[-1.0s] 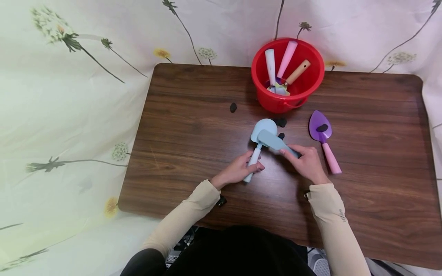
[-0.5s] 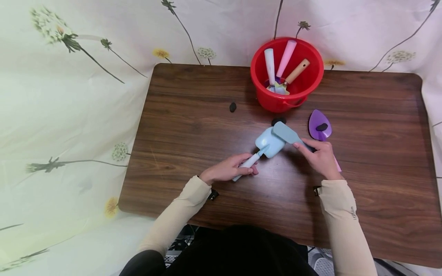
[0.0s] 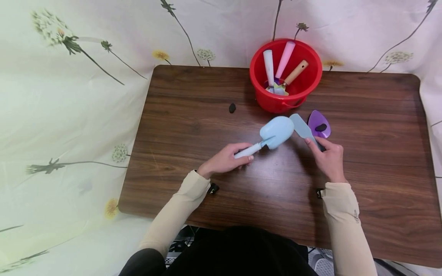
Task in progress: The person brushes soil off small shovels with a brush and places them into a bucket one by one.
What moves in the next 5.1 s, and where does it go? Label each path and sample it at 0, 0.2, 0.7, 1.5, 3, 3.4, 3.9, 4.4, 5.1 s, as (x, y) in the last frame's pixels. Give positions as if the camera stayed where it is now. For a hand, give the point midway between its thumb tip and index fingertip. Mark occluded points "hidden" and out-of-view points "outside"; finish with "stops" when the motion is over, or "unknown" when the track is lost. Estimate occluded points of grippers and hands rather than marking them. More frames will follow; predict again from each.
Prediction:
light blue shovel with white handle: (264, 143) (262, 131) (263, 103) (278, 90) (273, 84) stops
blue-grey brush: (306, 133) (305, 133) (303, 135) (299, 137) (342, 131) (352, 134) (348, 138) (350, 140) (347, 142)
purple shovel with pink handle: (322, 135) (322, 135) (322, 135) (322, 135) (322, 135) (322, 135) (322, 135) (325, 141) (314, 145)
left hand: (246, 156) (245, 145) (243, 117) (255, 93) (259, 118) (296, 154) (322, 167) (324, 171) (300, 156)
right hand: (299, 140) (299, 140) (298, 142) (294, 144) (331, 137) (342, 141) (339, 145) (341, 146) (338, 149)

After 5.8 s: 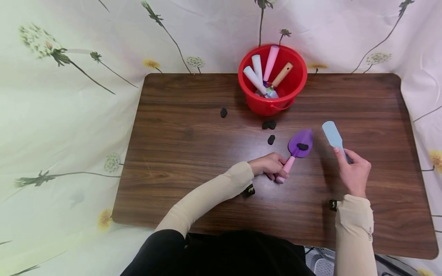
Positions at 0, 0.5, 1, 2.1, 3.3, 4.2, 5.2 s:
blue-grey brush: (336, 141) (327, 141) (315, 138) (267, 149) (264, 143) (262, 149) (265, 150)
purple shovel with pink handle: (294, 155) (288, 158) (269, 156) (257, 154) stops
black pebble: (303, 146) (297, 150) (275, 144) (259, 138) (258, 134) hidden hidden
left hand: (280, 173) (273, 174) (259, 176) (253, 173) (250, 180) stops
right hand: (329, 148) (321, 148) (309, 145) (264, 156) (261, 145) (259, 154) (261, 155)

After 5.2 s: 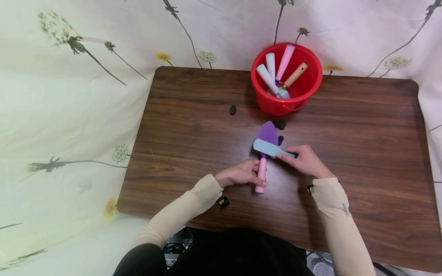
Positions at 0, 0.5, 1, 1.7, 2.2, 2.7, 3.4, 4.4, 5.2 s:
blue-grey brush: (274, 150) (283, 133) (275, 148) (292, 131) (277, 145) (278, 146) (277, 140) (277, 148) (278, 144)
purple shovel with pink handle: (264, 157) (265, 159) (263, 155) (263, 155) (258, 148) (258, 147) (260, 150) (257, 147) (261, 154)
left hand: (257, 178) (256, 182) (256, 177) (254, 176) (248, 166) (244, 164) (241, 165) (240, 165) (238, 167)
right hand: (269, 155) (280, 139) (271, 154) (287, 139) (274, 152) (273, 153) (274, 148) (274, 155) (275, 153)

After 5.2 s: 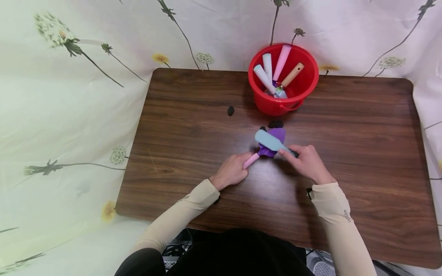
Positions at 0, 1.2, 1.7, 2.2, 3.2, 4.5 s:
blue-grey brush: (276, 144) (300, 135) (297, 134) (280, 143) (314, 131) (318, 133)
purple shovel with pink handle: (259, 154) (258, 151) (253, 143) (259, 148) (264, 98) (275, 92)
left hand: (236, 167) (244, 161) (245, 156) (250, 162) (248, 109) (249, 82)
right hand: (273, 152) (294, 144) (291, 143) (276, 151) (307, 141) (312, 142)

